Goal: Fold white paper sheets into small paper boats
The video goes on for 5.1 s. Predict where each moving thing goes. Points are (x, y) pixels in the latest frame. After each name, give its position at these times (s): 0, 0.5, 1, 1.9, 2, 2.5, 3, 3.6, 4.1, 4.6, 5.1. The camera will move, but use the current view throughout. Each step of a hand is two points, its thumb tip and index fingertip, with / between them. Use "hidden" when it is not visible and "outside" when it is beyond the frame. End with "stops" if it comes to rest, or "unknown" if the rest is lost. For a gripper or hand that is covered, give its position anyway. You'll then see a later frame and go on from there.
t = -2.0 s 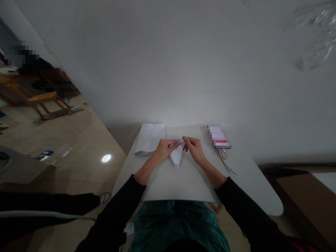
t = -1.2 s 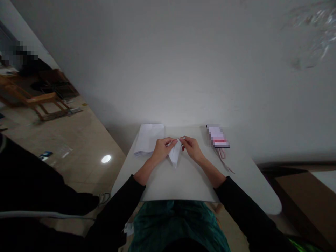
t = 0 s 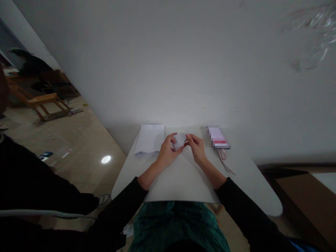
folded white paper: (180, 141) (178, 138) (180, 142) (179, 143) (179, 142) (175, 136) (181, 145) (180, 149) (180, 151) (177, 143) (184, 140)
left hand: (183, 147)/(176, 143) (181, 144)/(174, 140) (178, 147)/(176, 134) (176, 141)/(177, 136) (176, 142)/(178, 136) (178, 139)/(168, 130) (178, 141)/(179, 140) (180, 144)/(179, 142) (182, 145)/(182, 144) (173, 137)/(174, 137) (182, 144)/(177, 138)
right hand: (187, 135)/(184, 140) (180, 140)/(178, 142) (178, 144)/(177, 145) (186, 142)/(181, 138) (186, 142)/(181, 138) (182, 146)/(178, 137) (185, 136)/(184, 135) (182, 140)/(182, 141) (183, 140)/(182, 142) (177, 143)/(176, 145) (191, 133)/(191, 141)

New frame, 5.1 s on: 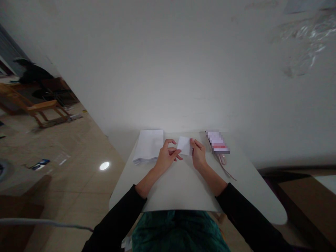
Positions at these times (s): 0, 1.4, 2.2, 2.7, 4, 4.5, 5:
folded white paper: (184, 146) (179, 188) (178, 194) stops
left hand: (182, 150)/(177, 143) (174, 190)/(177, 189) (174, 207)/(177, 198) (171, 197)/(174, 196) (172, 187)/(174, 185) (173, 188)/(176, 184) (170, 190)/(179, 187)
right hand: (191, 139)/(190, 146) (188, 182)/(188, 177) (184, 208)/(181, 196) (186, 195)/(183, 195) (183, 182)/(187, 189) (183, 183)/(187, 189) (184, 182)/(188, 186)

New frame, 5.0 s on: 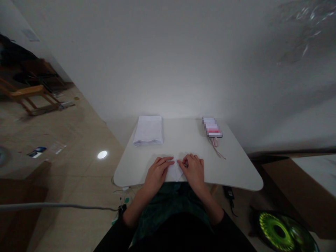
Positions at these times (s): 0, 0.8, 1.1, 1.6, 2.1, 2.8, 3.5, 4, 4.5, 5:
left hand: (167, 167)/(175, 164) (166, 169)/(176, 164) (166, 170)/(175, 165) (166, 170)/(175, 165) (171, 167)/(171, 156) (170, 167)/(171, 169) (170, 166)/(169, 168) (168, 168)/(168, 166) (167, 171)/(174, 169) (172, 174)/(175, 168)
right hand: (180, 160)/(183, 163) (176, 171)/(173, 167) (180, 167)/(180, 171) (188, 168)/(186, 169) (184, 165)/(182, 162) (181, 165)/(182, 168) (181, 162)/(184, 167) stops

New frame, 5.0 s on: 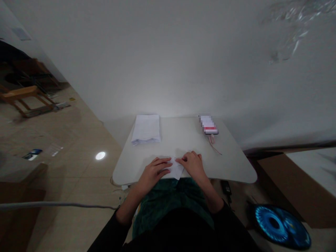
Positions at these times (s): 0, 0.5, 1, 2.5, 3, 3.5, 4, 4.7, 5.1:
left hand: (170, 171)/(173, 165) (170, 171)/(175, 166) (168, 172)/(175, 167) (171, 172)/(173, 168) (171, 172)/(173, 167) (173, 173)/(175, 166) (169, 176)/(171, 170) (168, 178)/(169, 173) (170, 178)/(170, 174)
right hand: (177, 159)/(182, 163) (177, 158)/(182, 163) (178, 158)/(180, 159) (188, 162)/(183, 164) (190, 163)/(183, 163) (180, 166)/(174, 165) (181, 166)/(175, 166) (181, 165)/(175, 166) (181, 169)/(173, 164)

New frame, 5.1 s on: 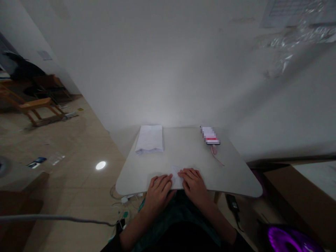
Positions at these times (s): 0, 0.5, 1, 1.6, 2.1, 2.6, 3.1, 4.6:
folded white paper: (176, 178) (176, 185) (179, 169) (178, 171) (177, 176) (176, 176) (176, 170) (177, 167)
left hand: (173, 190)/(173, 185) (175, 193)/(177, 194) (177, 165)/(169, 159) (174, 165)/(174, 166) (172, 181)/(177, 170) (174, 187)/(175, 174) (171, 173)/(173, 171) (174, 169)/(175, 166)
right hand: (184, 179)/(177, 174) (180, 188)/(175, 187) (182, 167)/(182, 172) (183, 165)/(185, 168) (181, 178)/(178, 171) (181, 180)/(178, 174) (182, 169)/(180, 172) (179, 170)/(178, 171)

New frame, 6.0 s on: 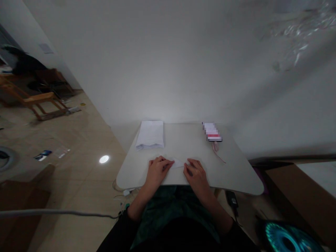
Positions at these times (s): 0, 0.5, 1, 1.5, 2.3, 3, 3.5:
folded white paper: (178, 163) (175, 162) (175, 164) (180, 138) (180, 136) (181, 131) (179, 134)
left hand: (171, 165)/(174, 163) (171, 167)/(172, 159) (172, 167)/(173, 164) (179, 140)/(173, 134) (176, 129)/(175, 130) (181, 133)/(180, 136) (175, 130)/(176, 131)
right hand: (186, 166)/(181, 166) (182, 167)/(182, 165) (180, 168)/(180, 163) (182, 143)/(182, 141) (181, 134)/(182, 137) (182, 133)/(184, 135) (179, 138)/(181, 140)

